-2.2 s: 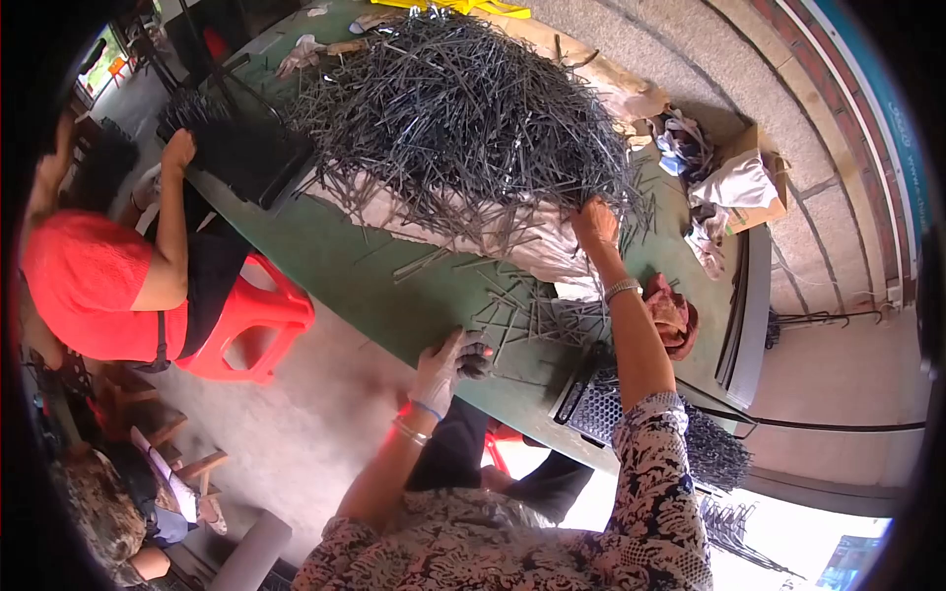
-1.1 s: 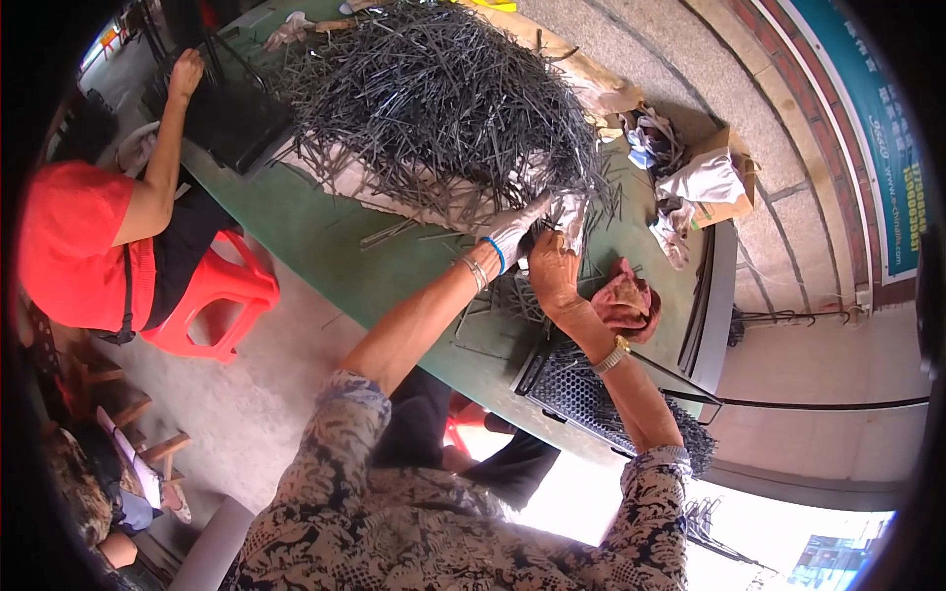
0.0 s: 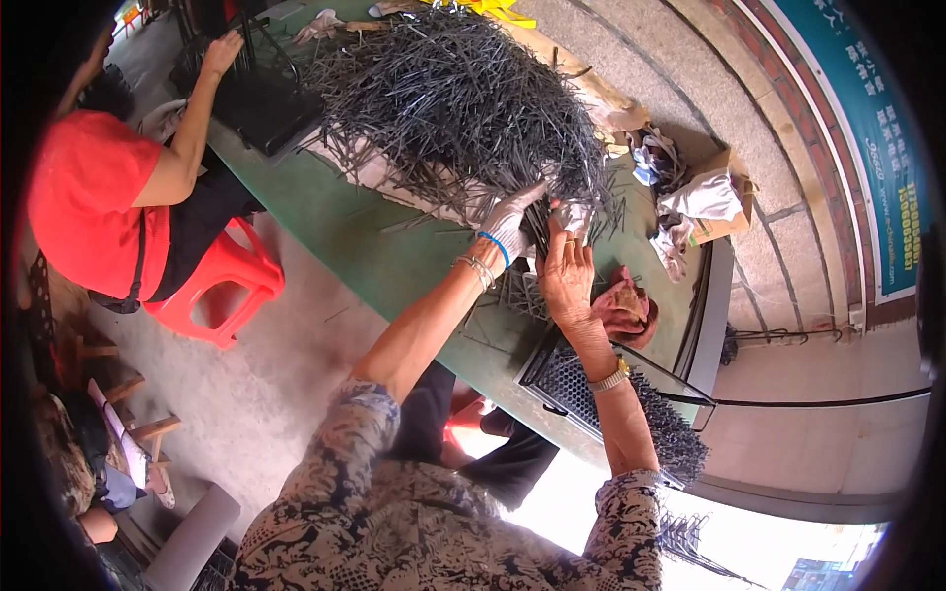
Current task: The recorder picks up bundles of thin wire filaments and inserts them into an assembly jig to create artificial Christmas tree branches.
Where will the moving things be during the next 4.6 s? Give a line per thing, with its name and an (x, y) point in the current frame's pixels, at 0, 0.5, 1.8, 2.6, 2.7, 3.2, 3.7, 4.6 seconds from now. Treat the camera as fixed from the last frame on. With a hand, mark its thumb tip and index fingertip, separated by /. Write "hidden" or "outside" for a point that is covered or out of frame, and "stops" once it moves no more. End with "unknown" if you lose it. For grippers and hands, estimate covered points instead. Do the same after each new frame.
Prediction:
bundle of thin dark wire filaments: (538, 225) (531, 231) (511, 241) (495, 230) (501, 231) (483, 237) (492, 238) (495, 227)
left hand: (544, 180)/(556, 183) (522, 170)/(529, 177) (519, 218)/(532, 224) (493, 240)/(490, 229) (506, 244)/(497, 232) (495, 250)/(482, 225) (503, 253)/(490, 238) (513, 241)/(504, 242)
right hand: (540, 254)/(557, 220) (545, 254)/(556, 252) (527, 245)/(532, 234) (470, 223)/(503, 218) (487, 219)/(517, 213) (489, 201)/(487, 203) (547, 183)/(514, 192) (539, 164)/(503, 164)

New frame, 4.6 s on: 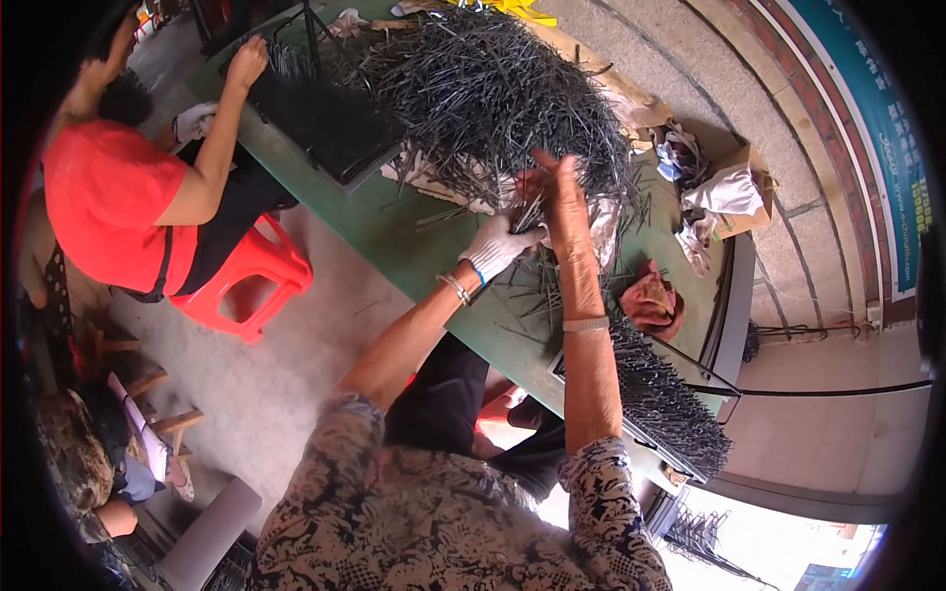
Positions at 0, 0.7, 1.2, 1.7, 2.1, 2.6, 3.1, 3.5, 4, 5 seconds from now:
bundle of thin dark wire filaments: (525, 219) (478, 221) (441, 224) (472, 242) (508, 247) (535, 242) (517, 234) (490, 196) (486, 221) (527, 242)
left hand: (543, 233)/(534, 234) (498, 214)/(494, 226) (463, 212)/(464, 221) (486, 221)/(490, 232) (521, 218)/(527, 232) (542, 200)/(553, 212) (512, 190)/(514, 194) (516, 206)/(510, 204) (500, 203)/(497, 205) (525, 212)/(534, 215)
right hand: (569, 157)/(532, 157) (575, 160)/(563, 170) (511, 177)/(548, 185) (540, 193)/(550, 190) (560, 203)/(571, 207) (538, 240)/(545, 238) (562, 260)/(569, 247) (541, 318)/(562, 270) (557, 295)/(561, 274) (543, 218)/(550, 222)

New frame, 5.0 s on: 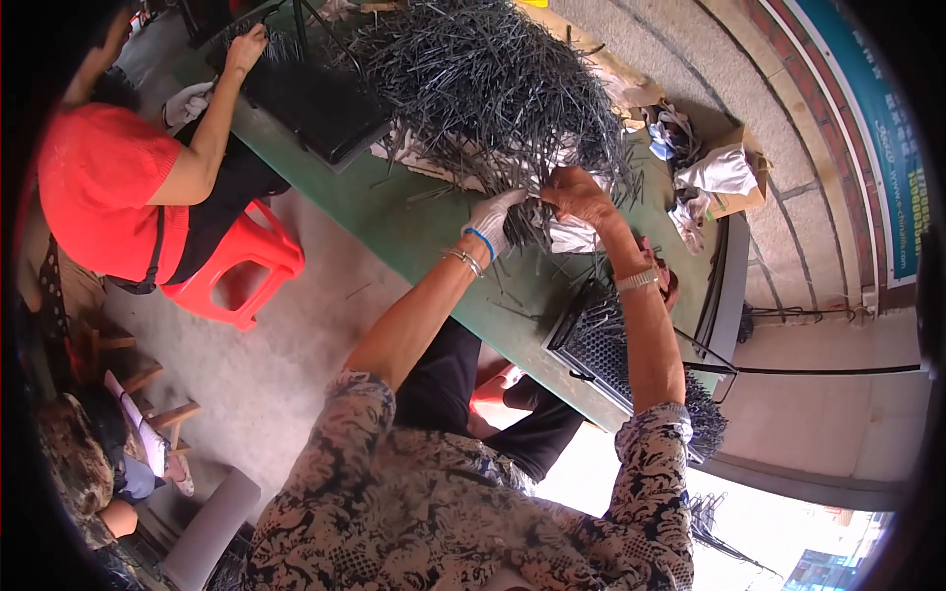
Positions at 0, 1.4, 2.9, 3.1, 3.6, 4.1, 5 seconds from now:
bundle of thin dark wire filaments: (523, 219) (492, 191) (480, 197) (476, 212) (481, 214) (447, 197) (459, 215)
left hand: (521, 188)/(530, 191) (481, 158)/(491, 162) (497, 210)/(494, 209) (479, 179)/(481, 182) (473, 172)/(483, 176) (440, 196)/(453, 197) (476, 217)/(468, 210)
right hand: (539, 194)/(546, 198) (559, 194)/(524, 200) (526, 163)/(499, 175) (507, 179)/(484, 190) (504, 202)/(494, 197) (428, 191)/(470, 158) (485, 179)/(465, 193)

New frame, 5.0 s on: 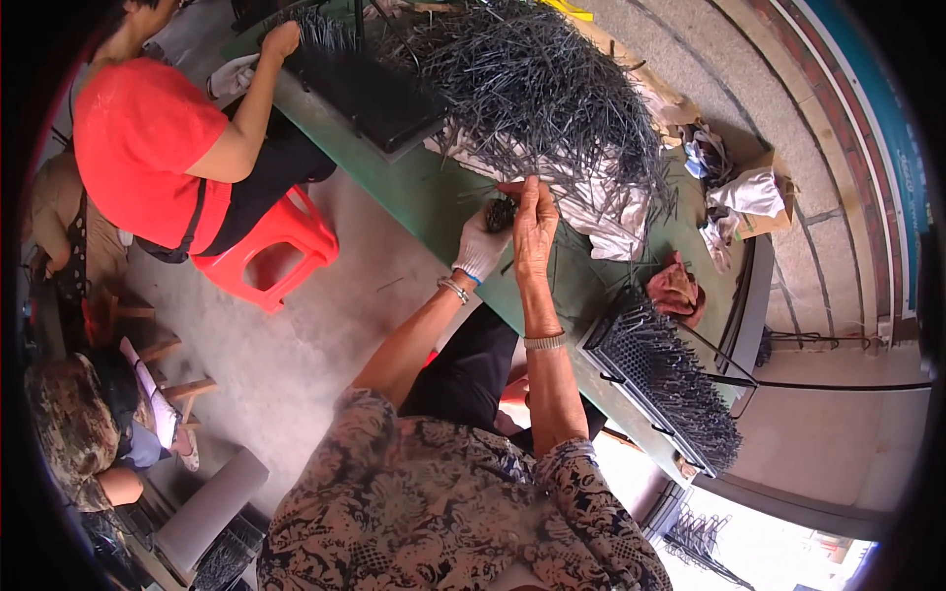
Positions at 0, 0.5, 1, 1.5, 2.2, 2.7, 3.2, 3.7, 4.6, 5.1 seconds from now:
bundle of thin dark wire filaments: (500, 214) (502, 220) (493, 221) (464, 209) (513, 230) (543, 232) (503, 216) (515, 242) (522, 236) (540, 258)
left hand: (515, 217)/(508, 210) (512, 226)/(505, 218) (512, 230)/(501, 219) (483, 199)/(482, 205) (525, 219)/(530, 222) (554, 207)/(556, 214) (533, 223)/(529, 227) (535, 250)/(526, 241) (537, 225)/(541, 232) (555, 265)/(569, 265)
right hand: (530, 179)/(510, 191) (523, 194)/(507, 187) (541, 207)/(542, 206) (528, 246)/(535, 243) (532, 243)/(533, 239) (592, 242)/(557, 224) (704, 174)/(705, 182) (552, 195)/(533, 203) (583, 240)/(569, 222) (592, 279)/(588, 263)

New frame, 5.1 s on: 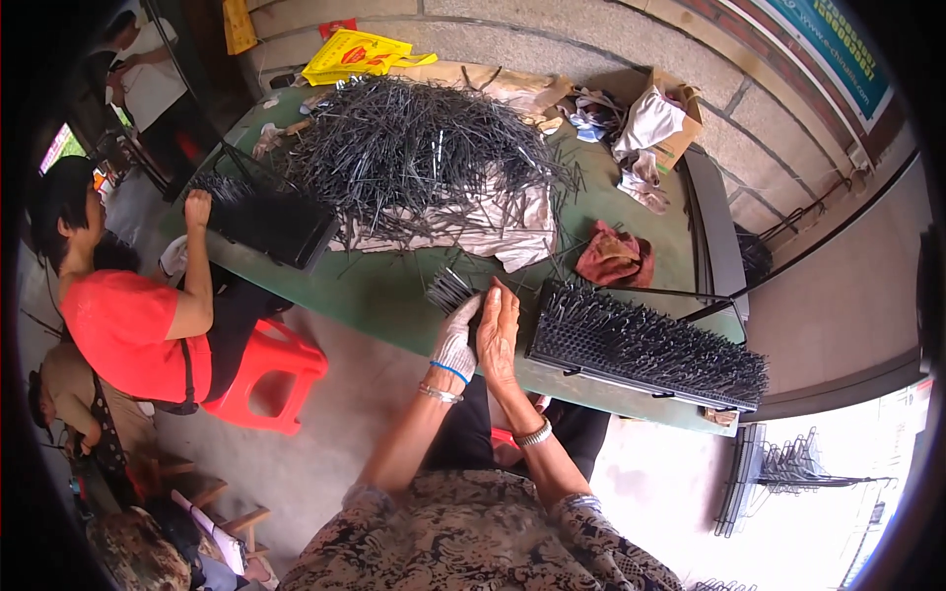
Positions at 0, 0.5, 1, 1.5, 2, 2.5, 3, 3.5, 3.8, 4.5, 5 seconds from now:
bundle of thin dark wire filaments: (457, 295) (509, 315) (509, 324) (508, 350) (543, 375) (547, 377) (548, 375) (556, 371) (557, 369) (549, 375) (552, 384)
left hand: (476, 295)/(491, 289) (530, 324)/(533, 333) (531, 336)/(536, 341) (532, 361)/(535, 364) (562, 384)/(560, 390) (563, 380)/(564, 388) (561, 381)/(563, 390) (571, 382)/(572, 389) (571, 380)/(570, 388) (564, 387)/(564, 392) (567, 397)/(568, 399)
right hand: (503, 291)/(503, 279) (528, 300)/(527, 304) (541, 307)/(538, 300) (547, 342)/(547, 339) (642, 378)/(641, 373) (635, 331)/(634, 329) (614, 325)/(618, 320) (589, 354)/(588, 350) (594, 355)/(591, 353) (651, 346)/(651, 343) (643, 337)/(643, 334)

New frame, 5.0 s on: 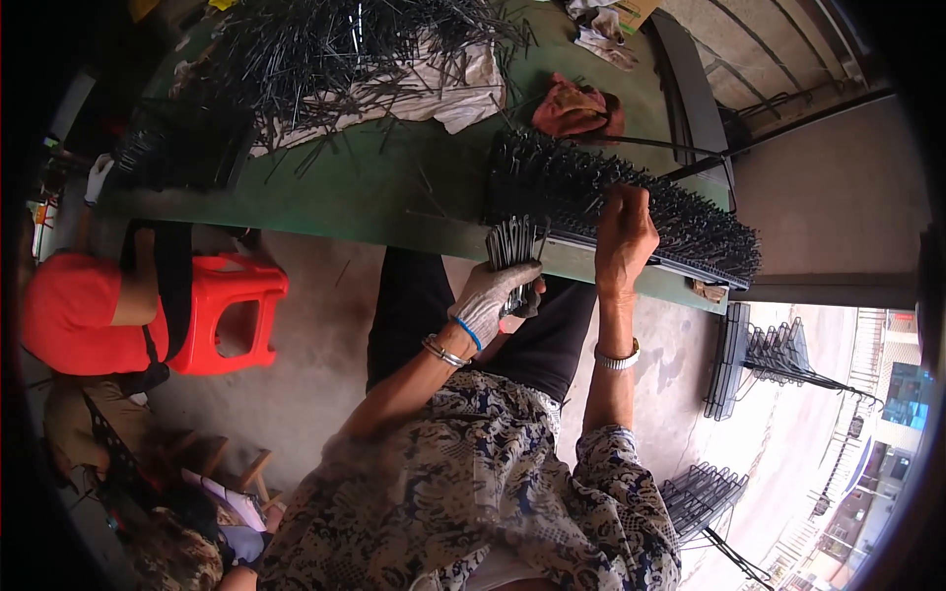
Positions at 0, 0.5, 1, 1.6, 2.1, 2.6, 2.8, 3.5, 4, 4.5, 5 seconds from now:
right hand: (619, 194)/(618, 190) (598, 185)/(598, 178) (620, 213)/(620, 211) (612, 181)/(614, 179) (598, 181)/(600, 180) (561, 232)/(563, 230) (564, 241)/(562, 239) (562, 241)/(559, 234) (582, 236)/(582, 235) (615, 201)/(615, 200) (576, 236)/(574, 233)

